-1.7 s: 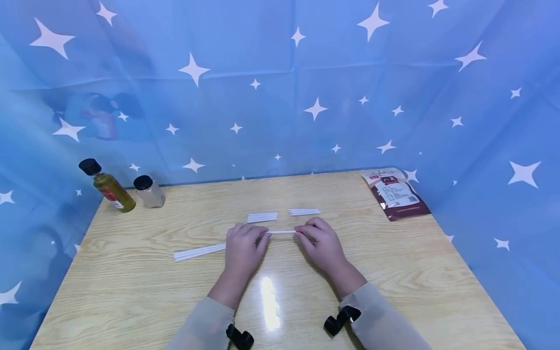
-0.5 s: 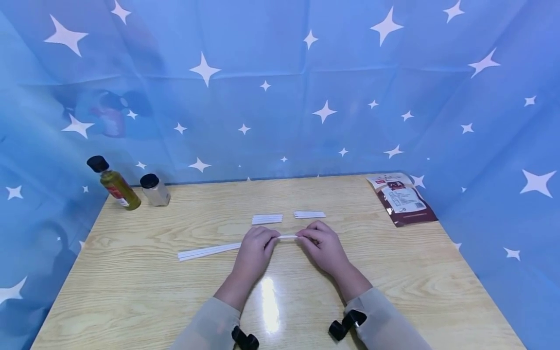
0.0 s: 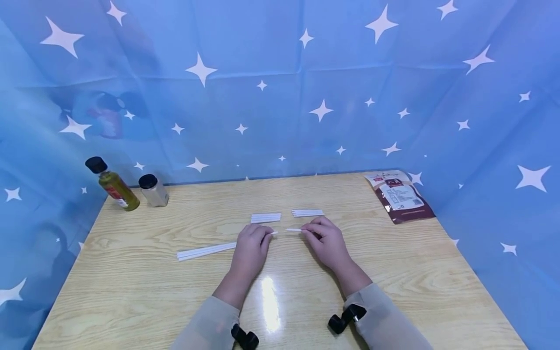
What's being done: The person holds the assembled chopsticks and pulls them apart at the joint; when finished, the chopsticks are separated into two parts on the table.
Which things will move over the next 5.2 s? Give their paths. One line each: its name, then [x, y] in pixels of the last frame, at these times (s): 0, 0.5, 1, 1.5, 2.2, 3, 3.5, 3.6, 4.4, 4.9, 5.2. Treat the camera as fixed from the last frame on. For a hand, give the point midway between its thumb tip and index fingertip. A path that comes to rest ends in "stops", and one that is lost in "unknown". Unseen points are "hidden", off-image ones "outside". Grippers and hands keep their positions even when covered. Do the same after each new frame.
white chopstick handle half: [263, 234] [261, 234] [263, 233] [264, 228] [266, 226] [265, 224] stops
white chopstick tip half: [302, 231] [302, 230] [307, 227] [311, 218] stops
left hand: [278, 234] [278, 233] [280, 231] [283, 226] [277, 223] [274, 223] [274, 222] [274, 222] [275, 219] [268, 229] [258, 234]
right hand: [308, 231] [309, 230] [312, 226] [317, 217] [315, 216] [316, 216] [317, 215] [317, 215] [318, 213] [311, 215] [293, 223]

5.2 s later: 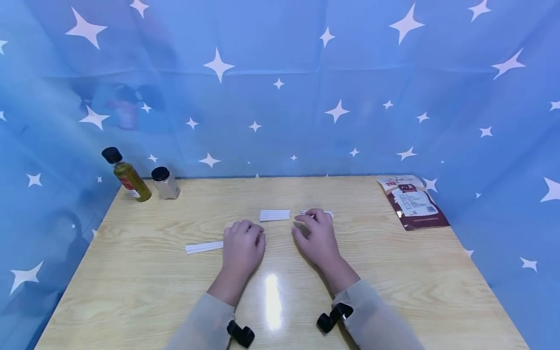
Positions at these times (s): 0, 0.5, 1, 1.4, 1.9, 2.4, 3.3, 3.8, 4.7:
white chopstick handle half: [201, 245] [201, 245] [202, 244] [203, 243] [203, 243] [203, 242] [204, 241] [204, 241] [214, 240]
left hand: [267, 232] [242, 236] [223, 240] [220, 243] [221, 245] [221, 244] [218, 242] [219, 243] [224, 241]
right hand: [302, 224] [287, 227] [263, 236] [250, 239] [250, 241] [252, 242] [251, 239] [248, 242] [257, 240]

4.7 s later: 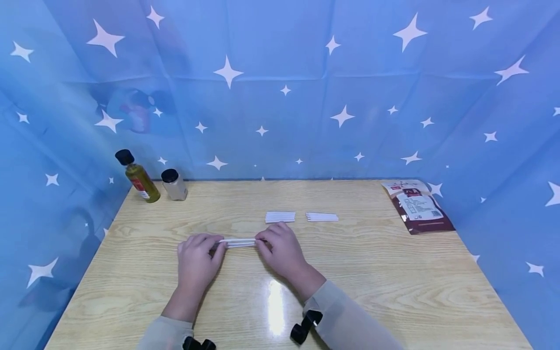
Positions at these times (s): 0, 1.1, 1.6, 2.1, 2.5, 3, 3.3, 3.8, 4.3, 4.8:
white chopstick handle half: [220, 241] [259, 236] [278, 232] [287, 228] [288, 226] [287, 226] stops
white chopstick tip half: [252, 239] [290, 235] [309, 233] [318, 228] stops
left hand: [230, 242] [267, 237] [286, 234] [296, 229] [293, 226] [294, 227] stops
right hand: [262, 241] [299, 236] [319, 233] [328, 230] stops

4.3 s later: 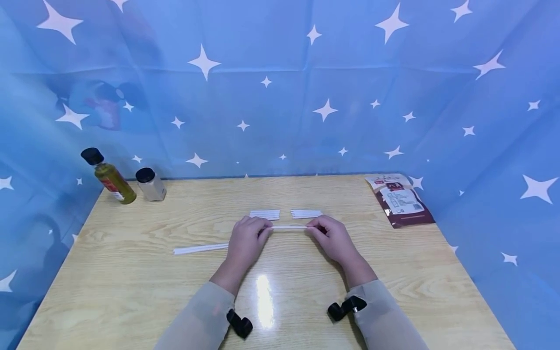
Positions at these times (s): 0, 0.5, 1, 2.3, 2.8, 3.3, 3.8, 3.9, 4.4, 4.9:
white chopstick handle half: [273, 227] [274, 229] [274, 229] [270, 233] [270, 237] [270, 237] [265, 234] [265, 235] [265, 231] [263, 226]
white chopstick tip half: [304, 227] [304, 228] [304, 229] [300, 233] [299, 238] [300, 239] [307, 235] [310, 235] [308, 231] [308, 226]
left hand: [279, 228] [280, 229] [281, 231] [284, 234] [286, 238] [286, 239] [282, 237] [279, 234] [279, 231] [275, 225]
right hand: [314, 229] [315, 229] [316, 230] [298, 235] [295, 239] [295, 240] [302, 237] [306, 234] [305, 234] [306, 226]

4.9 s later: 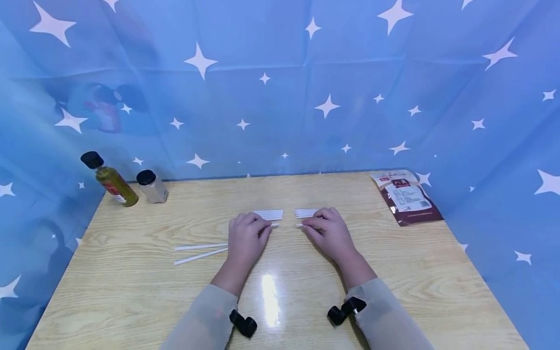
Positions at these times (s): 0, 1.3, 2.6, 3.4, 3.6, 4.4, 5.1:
long white chopstick: [208, 254] [195, 264] stops
left hand: [278, 225] [281, 220] [280, 218] [260, 230] [245, 234] [197, 241] [202, 245]
right hand: [309, 226] [310, 219] [303, 218] [275, 225] [265, 229] [226, 241] [219, 245]

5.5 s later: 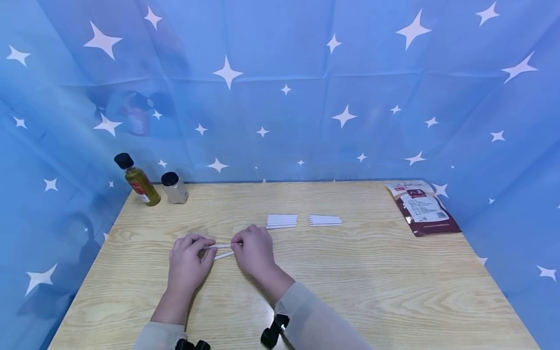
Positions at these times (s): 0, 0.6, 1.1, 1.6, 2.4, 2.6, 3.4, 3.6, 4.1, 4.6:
white chopstick handle half: [208, 247] [208, 244] [210, 244] [219, 246] [247, 244] [255, 244] [291, 246] [294, 247] stops
white chopstick tip half: [238, 245] [238, 241] [240, 241] [248, 244] [276, 244] [284, 243] [320, 248] stops
left hand: [220, 246] [220, 243] [222, 245] [233, 246] [262, 244] [270, 244] [306, 248] [309, 249] stops
right hand: [238, 245] [237, 240] [237, 243] [243, 245] [271, 244] [280, 244] [316, 249] stops

